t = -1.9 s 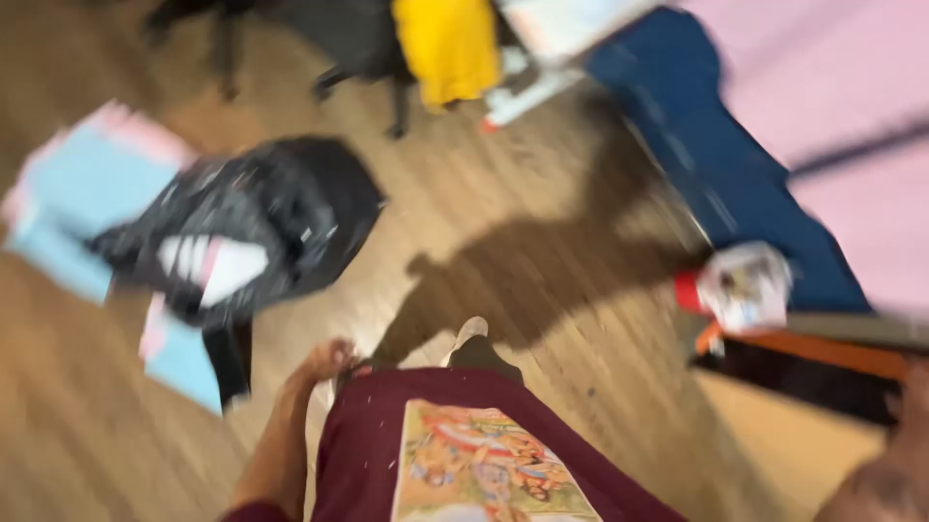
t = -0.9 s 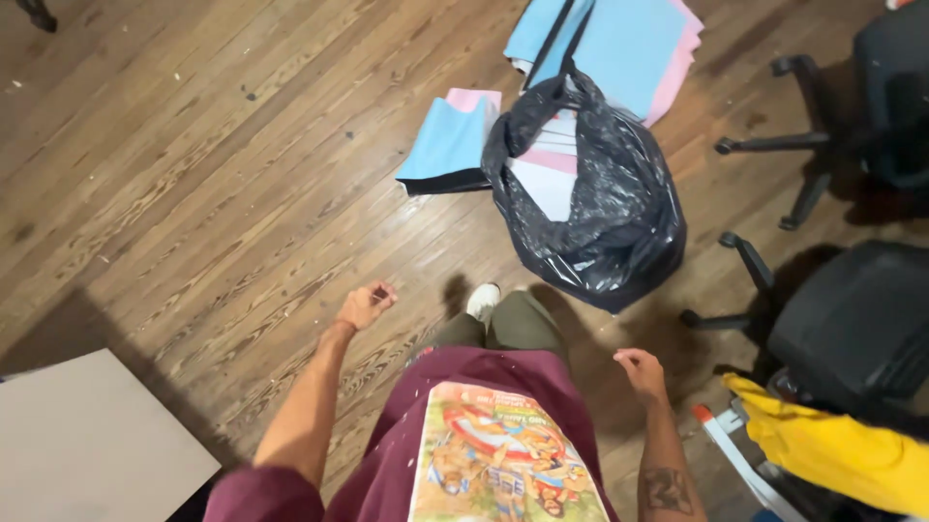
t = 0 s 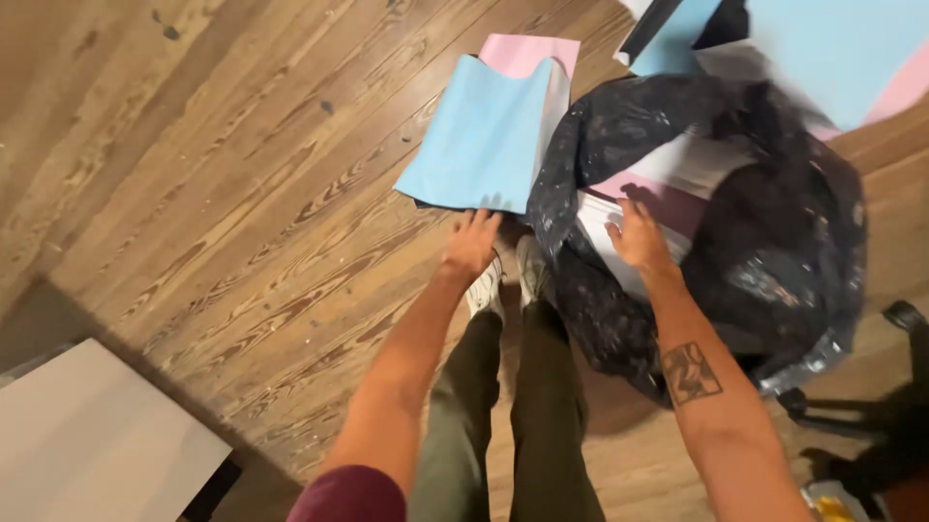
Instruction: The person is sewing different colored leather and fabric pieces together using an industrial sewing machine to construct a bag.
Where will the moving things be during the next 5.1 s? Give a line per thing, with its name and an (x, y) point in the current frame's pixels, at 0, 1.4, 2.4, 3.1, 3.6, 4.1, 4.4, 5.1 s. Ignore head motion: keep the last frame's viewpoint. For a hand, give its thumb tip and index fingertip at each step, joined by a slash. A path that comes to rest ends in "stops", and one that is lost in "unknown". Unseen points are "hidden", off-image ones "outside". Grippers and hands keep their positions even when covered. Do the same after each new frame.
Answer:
light blue, pink and black bag piece: (486, 128) (289, 363) outside outside outside outside outside outside
pink, white and black bag piece with logos: (646, 218) (920, 343) hidden hidden hidden hidden hidden hidden
left hand: (488, 255)/(494, 220) (195, 475)/(178, 457) unknown
right hand: (605, 225)/(616, 206) outside unknown

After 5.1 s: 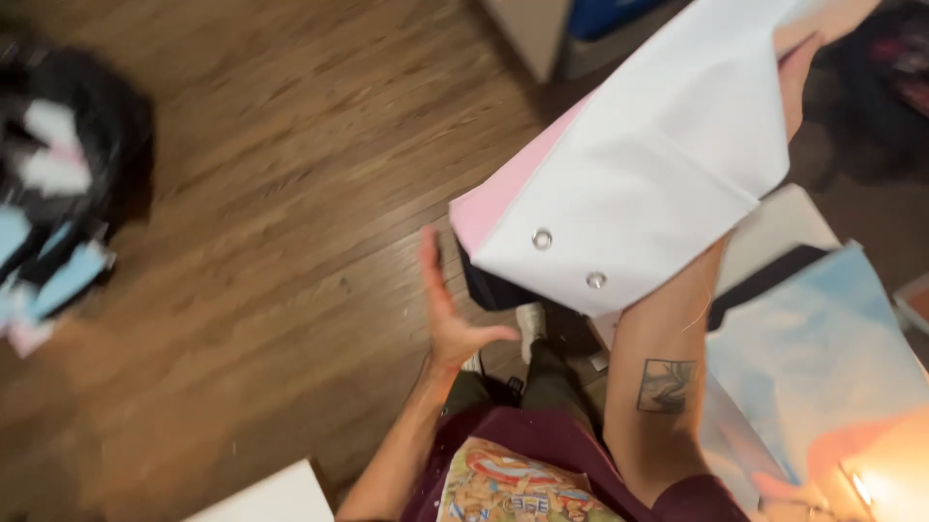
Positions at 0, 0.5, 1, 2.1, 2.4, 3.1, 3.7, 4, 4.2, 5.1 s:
pink, white and black bag piece with logos: (639, 167) (481, 220) (477, 388) (528, 418) (538, 434) (548, 443) (551, 448) (538, 441) (537, 440) (528, 458)
left hand: (515, 332)/(421, 246) (439, 277)/(391, 279) (528, 426)/(479, 406) (553, 472)/(547, 472) (513, 442)/(496, 448) (496, 498)/(507, 490) (500, 511)/(507, 498) (470, 478)/(469, 471) (468, 484)/(466, 474) outside
right hand: (779, 128)/(726, 85) (534, 170)/(506, 153) (493, 360)/(469, 350) (585, 386)/(574, 375) (589, 412)/(573, 401) (609, 394)/(601, 387) (612, 401)/(606, 392) (607, 413)/(598, 404) (602, 411)/(596, 404) (593, 411)/(584, 401)

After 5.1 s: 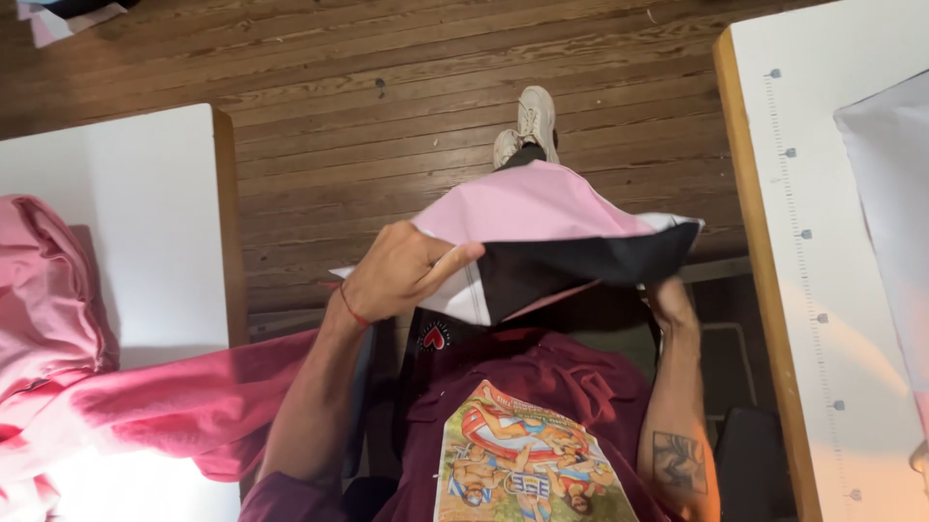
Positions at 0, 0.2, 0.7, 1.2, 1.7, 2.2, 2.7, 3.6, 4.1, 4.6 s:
pink, white and black bag piece with logos: (540, 244) (535, 237) (521, 232) (469, 236) (554, 231) (601, 214) (598, 260) (648, 264) (498, 121) (511, 136)
left hand: (475, 252)/(430, 275) (499, 243)/(447, 267) (368, 231)/(359, 249) (314, 113)/(293, 155) (430, 80)/(422, 74) (510, 156)/(517, 142) (503, 146)/(513, 126) (497, 149)/(521, 120) (370, 89)/(389, 89) (513, 181)/(481, 97)
right hand: (651, 261)/(638, 255) (627, 302)/(649, 277) (701, 209)/(711, 187) (645, 298)/(626, 286) (670, 269)/(619, 234) (692, 225)/(668, 189) (739, 271)/(617, 195) (685, 264)/(597, 207) (719, 225)/(610, 165) (589, 203)/(584, 188)

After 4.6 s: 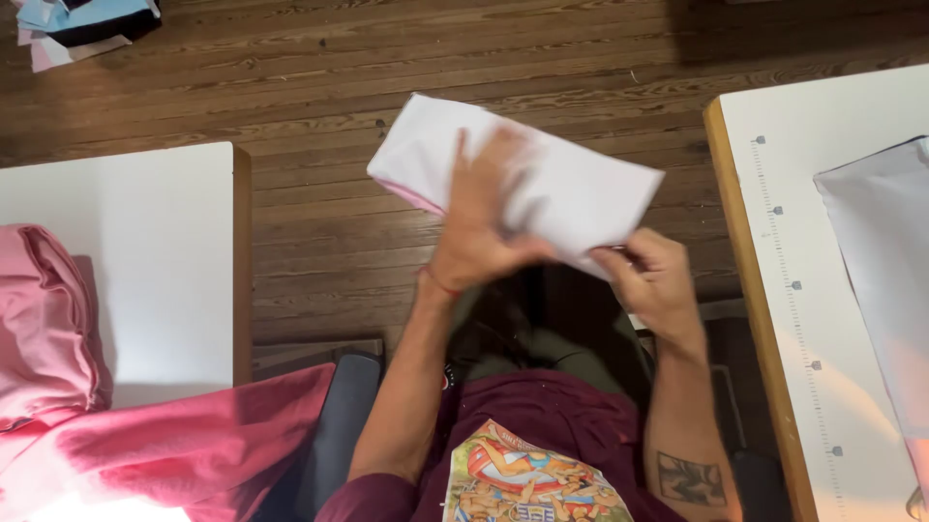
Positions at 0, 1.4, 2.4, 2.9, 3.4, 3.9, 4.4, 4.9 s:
pink, white and black bag piece with logos: (530, 181) (534, 288) (541, 301) (532, 304) (535, 306) (538, 302) (542, 299) (543, 296)
left hand: (534, 225)/(506, 147) (538, 369)/(559, 357) (640, 312)/(627, 274) (631, 318)/(638, 266) (640, 264)/(647, 248) (622, 247)/(629, 232) (639, 252)/(647, 245) (604, 237)/(611, 234)
right hand: (601, 245)/(596, 230) (642, 229)/(652, 186) (671, 247)/(672, 227) (668, 241)/(665, 234) (659, 248)/(660, 240) (684, 240)/(687, 229) (690, 235)/(693, 226) (696, 244)/(704, 236)

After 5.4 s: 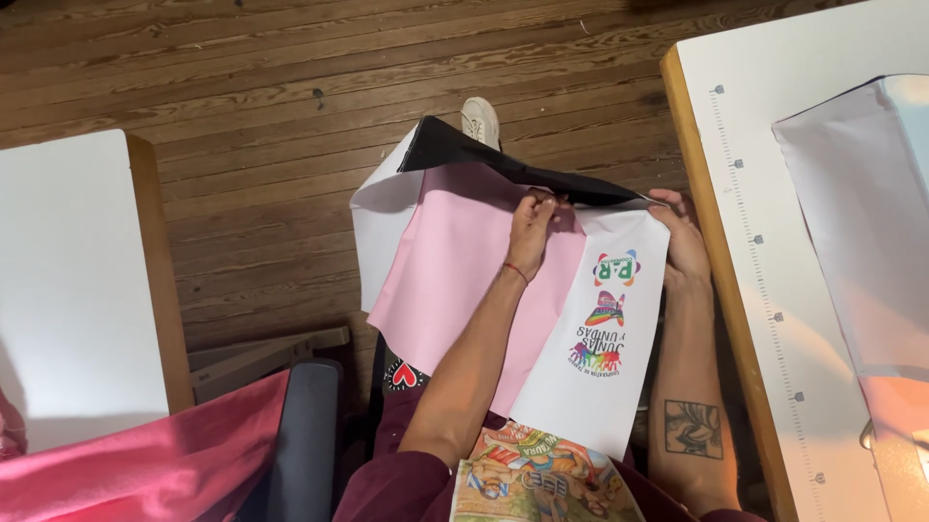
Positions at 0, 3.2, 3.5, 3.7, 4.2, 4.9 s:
pink, white and black bag piece with logos: (505, 276) (915, 233) (875, 291) (878, 238) (871, 242) outside
right hand: (651, 206)/(656, 192) outside/(752, 461) (832, 426)/(825, 395) (816, 390)/(819, 372) (787, 374)/(773, 361) outside

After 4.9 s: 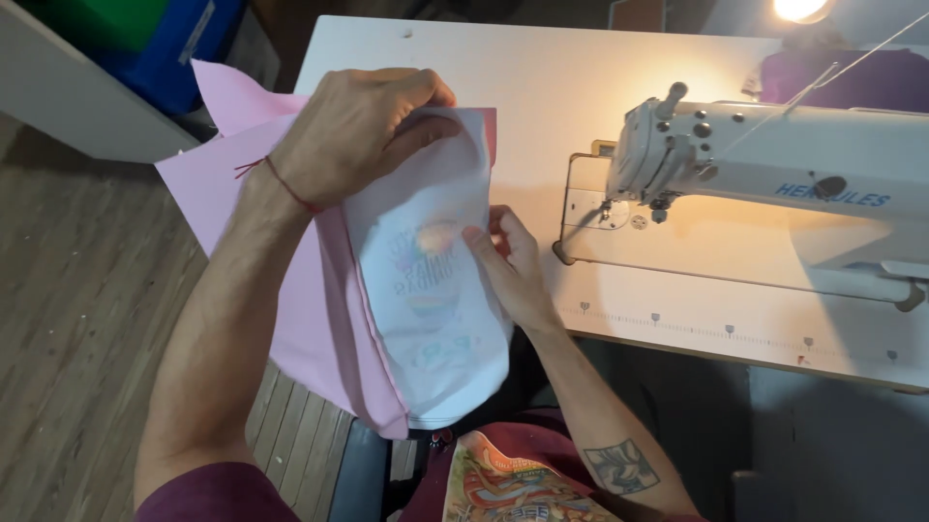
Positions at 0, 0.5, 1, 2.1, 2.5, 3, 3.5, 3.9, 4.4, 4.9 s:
pink, white and black bag piece with logos: (370, 268) (396, 336) (428, 297) (498, 308) (499, 314) (501, 314) (502, 312) (504, 307) (505, 308) (507, 320)
left hand: (453, 133)/(436, 110) (418, 181)/(407, 168) (508, 114)/(492, 108) (585, 213)/(574, 209) (583, 218)/(575, 212) (585, 217)/(573, 213) (586, 214)/(573, 211) (587, 210)/(570, 207) (587, 197)/(574, 194) (596, 228)/(587, 222)
right hand: (472, 232)/(479, 216) (514, 303)/(518, 295) (515, 286)/(512, 276) (629, 245)/(643, 236) (624, 246)/(614, 220) (616, 218)/(627, 217) (620, 218)/(625, 215) (624, 224)/(632, 228) (581, 328)/(575, 321) (585, 357)/(584, 362)

